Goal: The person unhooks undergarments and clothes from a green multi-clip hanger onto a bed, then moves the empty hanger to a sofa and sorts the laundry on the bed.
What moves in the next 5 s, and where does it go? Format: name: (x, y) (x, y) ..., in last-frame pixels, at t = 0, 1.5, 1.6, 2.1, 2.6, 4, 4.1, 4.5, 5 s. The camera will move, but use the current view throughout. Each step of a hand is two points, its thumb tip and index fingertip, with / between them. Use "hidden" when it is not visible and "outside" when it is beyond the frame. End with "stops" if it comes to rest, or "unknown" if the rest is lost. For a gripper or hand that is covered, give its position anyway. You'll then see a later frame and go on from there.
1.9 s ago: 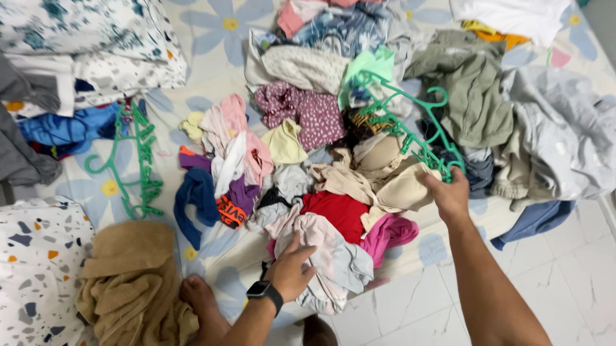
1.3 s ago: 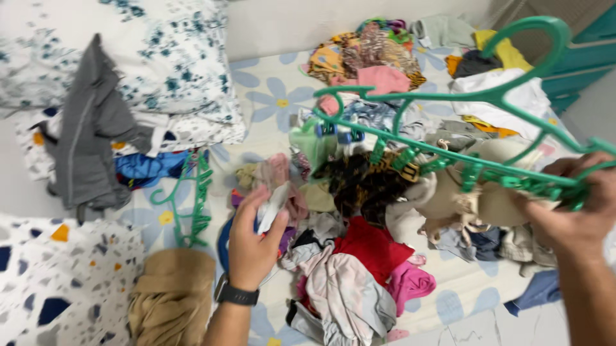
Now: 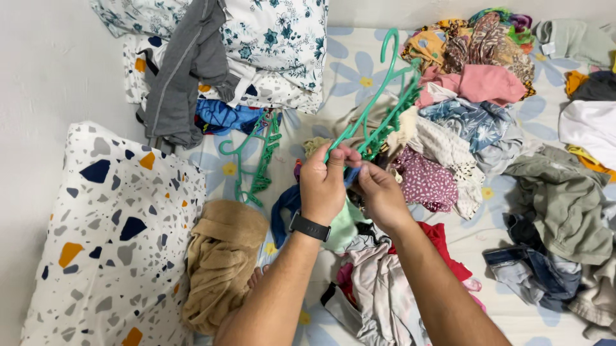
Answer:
green clip hanger with two blue pegs: (377, 111) (397, 69) (385, 69) (355, 85) (370, 99) (356, 107) (359, 104) (380, 80) (356, 92)
cream padded bra: (402, 130) (451, 85) (454, 81) (385, 105) (404, 128) (400, 141) (402, 141) (430, 118) (419, 120)
beige strappy bra: (361, 125) (415, 113) (417, 114) (349, 104) (353, 127) hidden hidden (397, 116) (347, 155)
black and gold patterned underwear: hidden (383, 143) (381, 141) (330, 172) (331, 179) (319, 195) (321, 194) (333, 195) (309, 208)
mint green underwear: (344, 226) (325, 194) (324, 194) (296, 230) stops
left hand: (340, 147)/(349, 154) (318, 126)/(328, 133) (310, 124)/(320, 130) (300, 129)/(312, 136) (301, 143)/(304, 152) (300, 139)/(318, 153) (306, 140)/(323, 152) (301, 135)/(322, 144) (268, 129)/(290, 140)
right hand: (359, 168)/(344, 162) (325, 155)/(321, 151) (322, 160)/(322, 148) (350, 134)/(351, 128) (357, 128)/(341, 123) (336, 155)/(342, 134) (337, 150)/(345, 132) (341, 133)/(353, 114) (394, 130)/(402, 112)

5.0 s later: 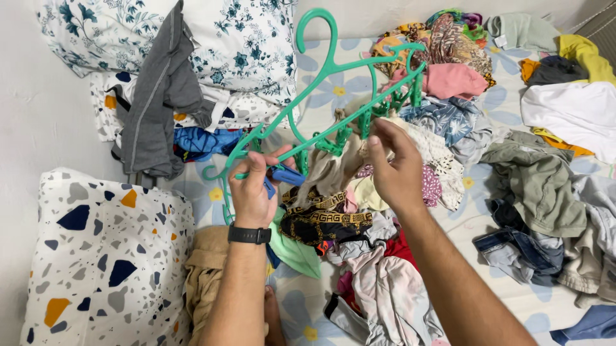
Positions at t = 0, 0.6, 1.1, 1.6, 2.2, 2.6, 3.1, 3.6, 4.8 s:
green clip hanger with two blue pegs: (332, 111) (334, 116) (336, 107) (336, 104) (339, 92) (345, 113) (360, 121) (353, 124) (379, 156)
cream padded bra: (395, 130) (366, 112) (371, 134) (384, 137) (390, 132) (383, 148) (400, 158) (385, 155) (380, 179)
beige strappy bra: (332, 171) (338, 171) (340, 169) (331, 211) (329, 207) (334, 210) (337, 206) (357, 224) (357, 224)
left hand: (251, 156)/(274, 164) (265, 170)/(279, 176) (259, 171)/(277, 176) (244, 163)/(265, 169) (250, 161)/(271, 166) (261, 159)/(279, 168) (281, 162)/(296, 173) (295, 163)/(303, 167) (353, 201)/(344, 209)
right hand: (373, 141)/(378, 123) (372, 123)/(374, 128) (371, 110)/(384, 121) (336, 144)/(329, 135) (342, 133)/(335, 129) (353, 155)/(340, 164) (370, 138)/(354, 146) (372, 164)/(355, 161) (505, 271)/(534, 208)

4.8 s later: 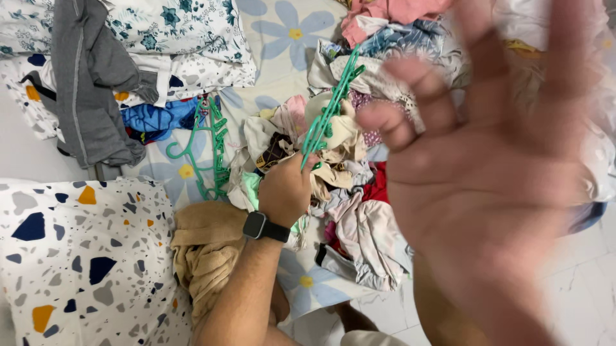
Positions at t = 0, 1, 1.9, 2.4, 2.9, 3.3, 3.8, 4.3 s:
green clip hanger with two blue pegs: (332, 106) (326, 127) (300, 142) (283, 132) (281, 114) (284, 120) (290, 112) (295, 121)
cream padded bra: (337, 130) (332, 142) (324, 164) (314, 165) (311, 156) (313, 157) (314, 155) (330, 183)
left hand: (312, 159)/(306, 168) (307, 171)/(301, 178) (264, 170)/(270, 175) (233, 153)/(227, 155) (226, 136)/(221, 139) (229, 134)/(224, 138) (237, 140)/(234, 144) (236, 138)/(245, 146)
right hand: (439, 216)/(466, 144) (402, 170)/(419, 149) (342, 126)/(341, 126) (334, 118)/(316, 117) (334, 88)/(326, 95) (315, 126)/(309, 102) (318, 122)/(318, 109) (342, 145)/(336, 139)

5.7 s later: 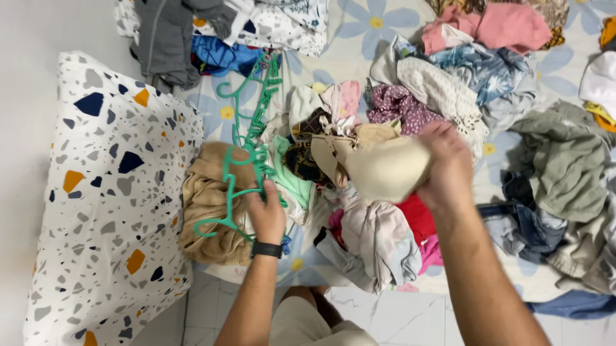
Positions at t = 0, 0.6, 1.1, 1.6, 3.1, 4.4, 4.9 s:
green clip hanger with two blue pegs: (245, 183) (209, 150) (217, 155) (217, 155) (172, 179) (468, 264) outside
green clip hanger: (253, 99) (253, 99) (253, 99) (253, 99) (247, 122) (466, 280) outside
cream padded bra: (388, 168) (343, 179) (341, 188) (292, 134) (317, 134) (317, 134) hidden
beige strappy bra: (337, 156) (337, 156) (325, 151) (297, 87) (307, 89) (307, 89) hidden
black and gold patterned underwear: (306, 149) (306, 149) (300, 146) (273, 70) (275, 82) (275, 82) hidden
mint green underwear: (291, 178) (291, 178) (284, 151) hidden (255, 90) (255, 90) hidden
bunch of pale pink and pastel underwear: (339, 101) (339, 101) (336, 98) (334, 69) (343, 73) stops
left hand: (270, 182)/(270, 181) (243, 144)/(230, 150) (304, 157)/(281, 155) (267, 107)/(282, 104) (250, 148)/(252, 132) outside outside
right hand: (424, 131)/(424, 127) (365, 181)/(379, 175) (338, 157)/(365, 152) (300, 103)/(316, 89) (270, 201)/(287, 189) outside/(460, 319) outside

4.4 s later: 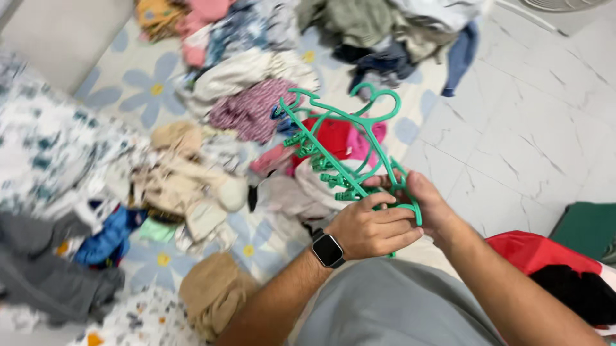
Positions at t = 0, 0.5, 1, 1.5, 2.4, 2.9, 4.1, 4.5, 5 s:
green clip hanger with two blue pegs: (342, 159) (520, 105) outside outside outside outside outside outside outside
green clip hanger: (354, 165) (527, 115) outside outside outside outside outside outside outside
left hand: (406, 234)/(420, 232) (573, 144)/(566, 112) outside outside outside outside outside outside outside
right hand: (413, 174)/(385, 182) (571, 134)/(577, 133) outside outside outside outside outside outside outside

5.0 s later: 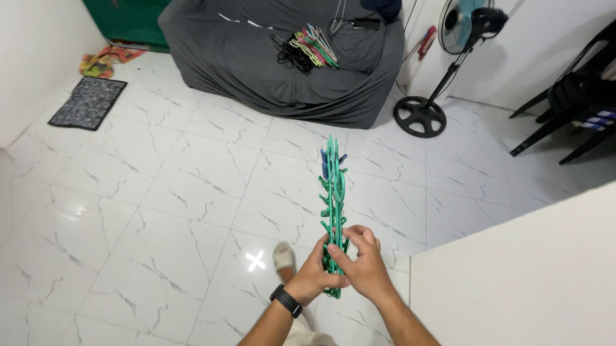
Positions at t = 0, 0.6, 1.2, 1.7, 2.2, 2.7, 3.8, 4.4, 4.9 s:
green clip hanger with two blue pegs: (331, 210) (340, 121) (348, 66) (323, 48) (323, 48) hidden hidden hidden hidden
green clip hanger: (339, 210) (346, 121) (338, 69) (320, 53) (320, 53) hidden hidden hidden hidden
left hand: (345, 282)/(334, 235) (335, 112)/(331, 92) (331, 46)/(320, 52) (319, 28)/(312, 32) (307, 61)/(299, 67) (320, 177)/(334, 183) outside outside unknown
right hand: (332, 251)/(341, 232) (327, 97)/(337, 89) (346, 34)/(353, 31) (334, 24)/(348, 14) (330, 84)/(331, 84) (290, 131)/(279, 132) outside outside unknown

